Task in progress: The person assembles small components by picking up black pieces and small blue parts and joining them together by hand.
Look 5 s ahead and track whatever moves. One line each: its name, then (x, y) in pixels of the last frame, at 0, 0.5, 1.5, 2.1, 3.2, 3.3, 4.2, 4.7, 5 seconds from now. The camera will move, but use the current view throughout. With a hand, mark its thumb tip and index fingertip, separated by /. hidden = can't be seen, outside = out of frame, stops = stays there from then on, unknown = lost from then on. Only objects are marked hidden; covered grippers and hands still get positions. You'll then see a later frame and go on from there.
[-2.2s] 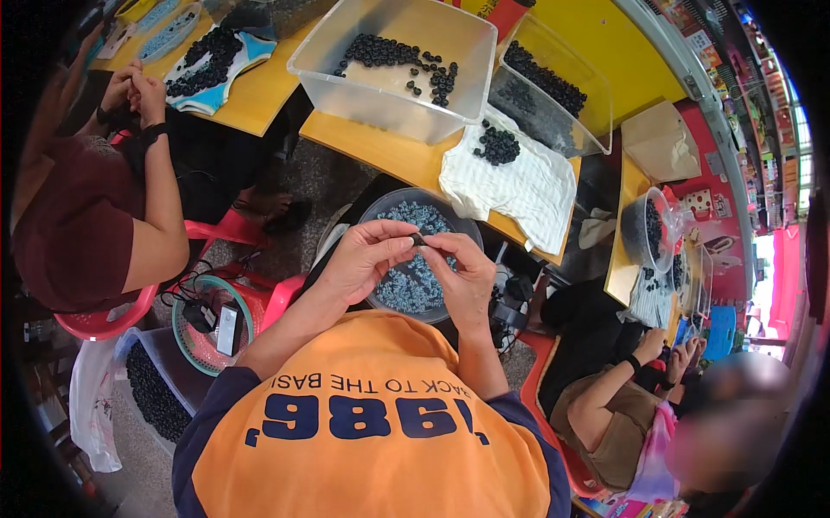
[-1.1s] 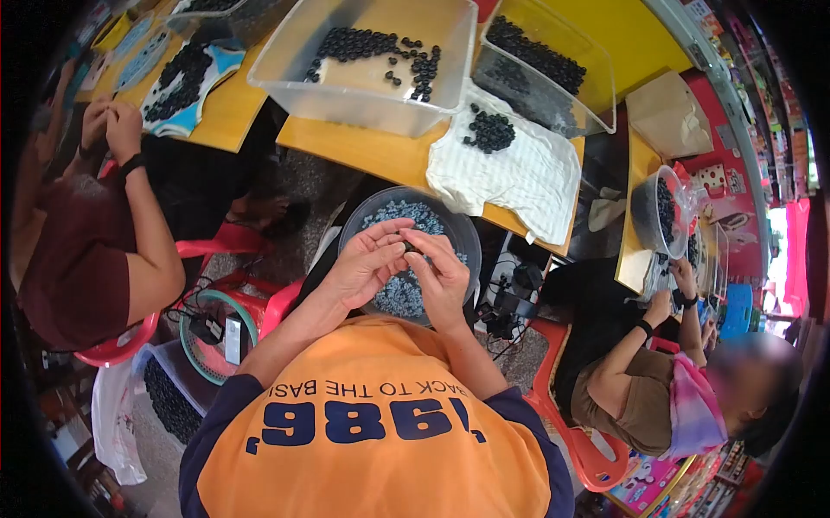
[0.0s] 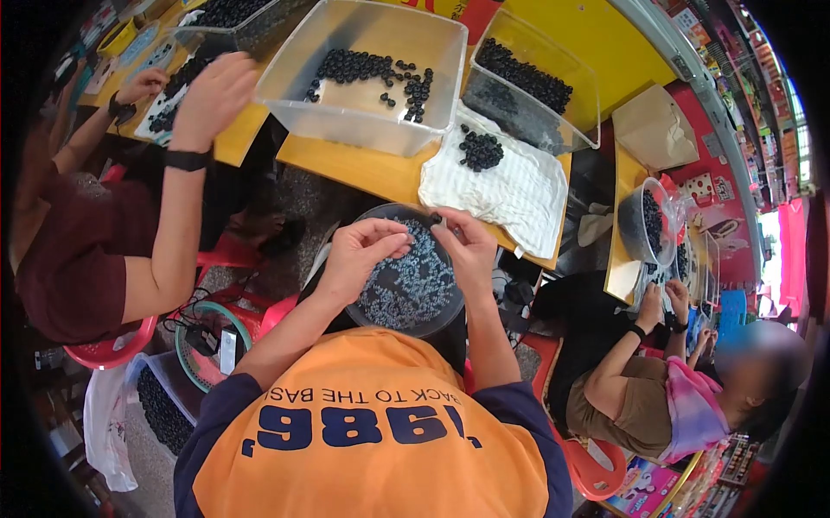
small round black plastic piece: (436, 219) (332, 238) (294, 230) (306, 241) (369, 273) (371, 273) (365, 273) (345, 268) (345, 270)
left hand: (399, 238)/(402, 230) (319, 238)/(328, 230) (284, 233)/(293, 222) (293, 240)/(303, 230) (357, 272)/(365, 266) (359, 273)/(366, 266) (357, 272)/(362, 266) (335, 267)/(343, 260) (334, 269)/(338, 261)
right hand: (434, 233)/(437, 215) (399, 286)/(397, 277) (384, 307)/(386, 301) (370, 285)/(372, 277) (377, 284)/(375, 278) (377, 285)/(377, 279) (370, 290)/(359, 279) (465, 166)/(463, 159) (459, 170)/(461, 166)

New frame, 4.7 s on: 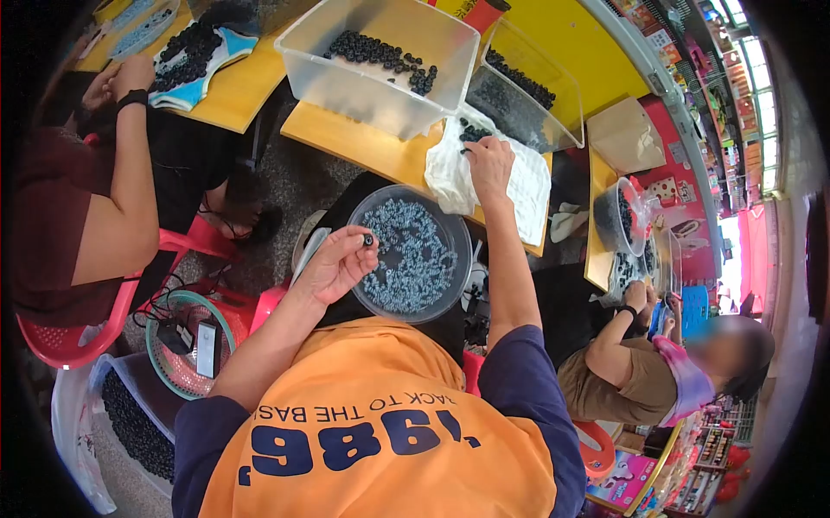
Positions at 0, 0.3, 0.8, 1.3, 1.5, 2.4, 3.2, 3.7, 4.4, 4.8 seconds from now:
small round black plastic piece: (367, 240) (369, 241) (378, 240) (386, 241) (389, 243) stops
small black plastic cap: hidden (467, 150) (416, 235) (398, 242) (394, 244) (390, 247) (388, 252) (393, 248) hidden hidden
left hand: (356, 239)/(364, 232) (356, 240)/(362, 231) (366, 239)/(372, 232) (374, 240)/(379, 232) (374, 243)/(380, 234) (374, 244)/(382, 234) (375, 251)/(387, 229) (374, 245)/(382, 236) stops
right hand: (470, 154)/(468, 147) (465, 157)/(467, 153) (419, 240)/(422, 227) (405, 249)/(406, 236) (400, 250)/(400, 241) (392, 255)/(397, 246) (386, 265)/(388, 247) (394, 257)/(399, 246) (394, 259)/(399, 253) (391, 261)/(397, 255)

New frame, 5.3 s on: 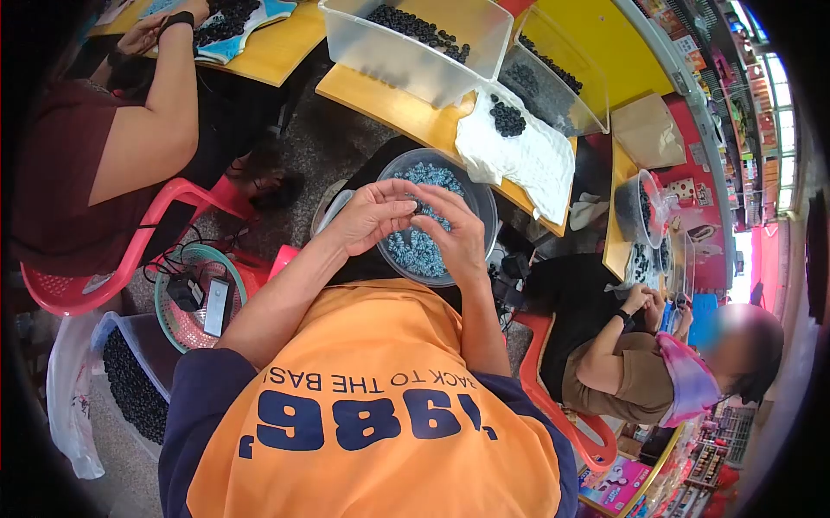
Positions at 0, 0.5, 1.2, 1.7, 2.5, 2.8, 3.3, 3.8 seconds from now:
small round black plastic piece: (416, 205) (419, 211) (456, 32) hidden hidden hidden hidden hidden
small round black plastic piece: hidden hidden hidden hidden (439, 157) (376, 160) (374, 167) (379, 170)
left hand: (408, 201)/(413, 192) (410, 209)/(414, 194) (450, 32)/(450, 24) (468, 98)/(474, 86) (430, 156)/(433, 147) (371, 163)/(376, 150) (369, 168)/(372, 157) (373, 173)/(378, 162)
right hand: (423, 216)/(427, 200) (415, 221)/(418, 203) (522, 150)/(522, 146) (502, 121)/(496, 115) (470, 184)/(479, 160) (412, 233)/(412, 228) (402, 238)/(396, 236) (409, 218)/(405, 215)

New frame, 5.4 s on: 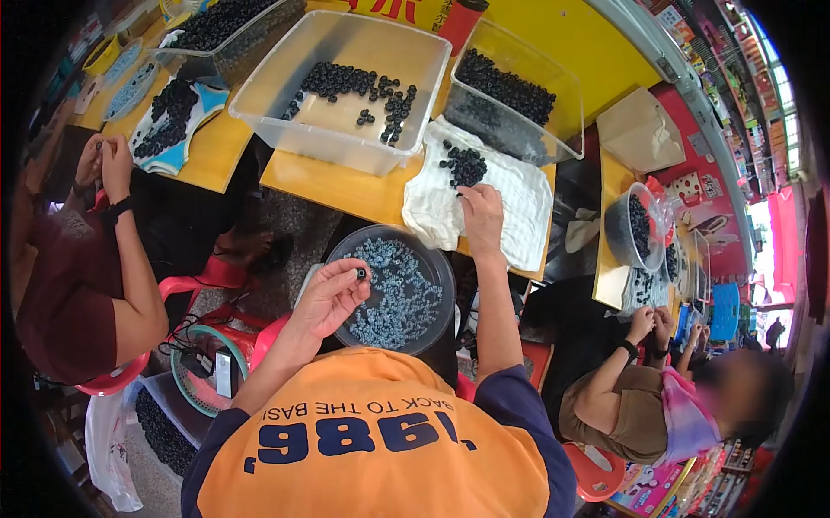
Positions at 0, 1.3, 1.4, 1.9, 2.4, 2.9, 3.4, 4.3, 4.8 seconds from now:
small round black plastic piece: (361, 273) (413, 279) (413, 280) (410, 289) (408, 296) (411, 281) (397, 290) stops
small black plastic cap: (459, 194) (419, 281) (417, 282) hidden hidden hidden hidden hidden hidden
left hand: (351, 273)/(359, 264) (398, 274)/(407, 262) (397, 275)/(408, 263) (402, 287)/(412, 262) (399, 297)/(412, 271) (399, 280)/(404, 272) (386, 286)/(392, 282) stops
right hand: (465, 198)/(465, 190) (418, 290)/(429, 281) (414, 292)/(426, 285) (406, 310)/(407, 279) (402, 311)/(402, 289) (413, 293)/(422, 283) (403, 301)/(407, 293) stops

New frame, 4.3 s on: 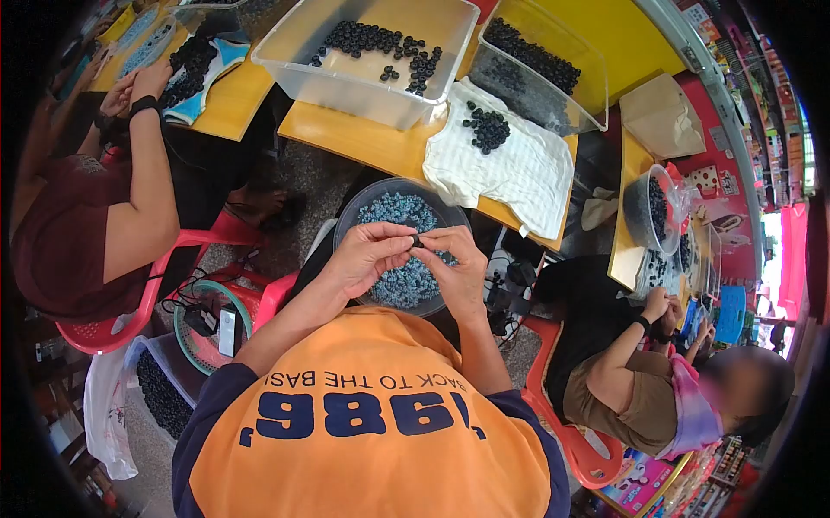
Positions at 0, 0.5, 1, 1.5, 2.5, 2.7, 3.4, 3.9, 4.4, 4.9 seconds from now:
small round black plastic piece: (416, 241) (418, 240) (412, 252) (387, 188) (339, 64) (339, 64) hidden hidden hidden hidden
small round black plastic piece: hidden hidden hidden hidden (469, 122) (463, 123) (333, 208) (305, 197) (305, 199) (309, 203)
left hand: (403, 238)/(409, 232) (404, 238)/(407, 232) (401, 248)/(405, 241) (400, 271)/(404, 247) (424, 139)/(432, 127) (403, 184)/(410, 177) (318, 209)/(325, 201) (293, 205)/(301, 189) stops
right hand: (419, 253)/(426, 242) (418, 253)/(428, 246) (412, 264)/(422, 254) (403, 287)/(404, 267) (471, 126)/(473, 118) (466, 132)/(469, 122) (411, 260)/(409, 252) (416, 244)/(414, 233) (414, 264)/(414, 260) (403, 251)/(401, 240)

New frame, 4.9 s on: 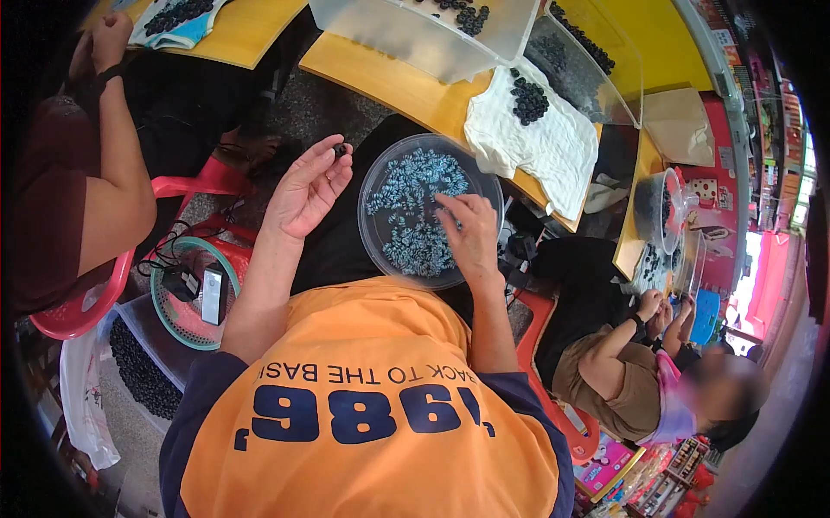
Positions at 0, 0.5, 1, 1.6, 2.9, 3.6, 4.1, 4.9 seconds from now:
small round black plastic piece: (340, 150) (345, 152) (366, 167) (435, 189) (500, 168) (486, 217) hidden hidden
small black plastic cap: hidden hidden hidden hidden (532, 163) (492, 222) hidden hidden
tiny light blue part: hidden hidden (414, 201) (448, 187) hidden hidden hidden hidden
left hand: (325, 156)/(338, 136) (328, 157)/(341, 140) (354, 171)/(366, 155) (425, 193)/(433, 179) (483, 168)/(491, 153) (470, 216)/(482, 201) (441, 252)/(453, 218) (522, 26)/outside
right hand: (439, 216)/(438, 204) (432, 217)/(432, 212) (421, 205)/(423, 195) (457, 201)/(463, 188) (533, 172)/(536, 155) (489, 236)/(500, 221) (451, 272)/(458, 245) (535, 135)/(539, 131)

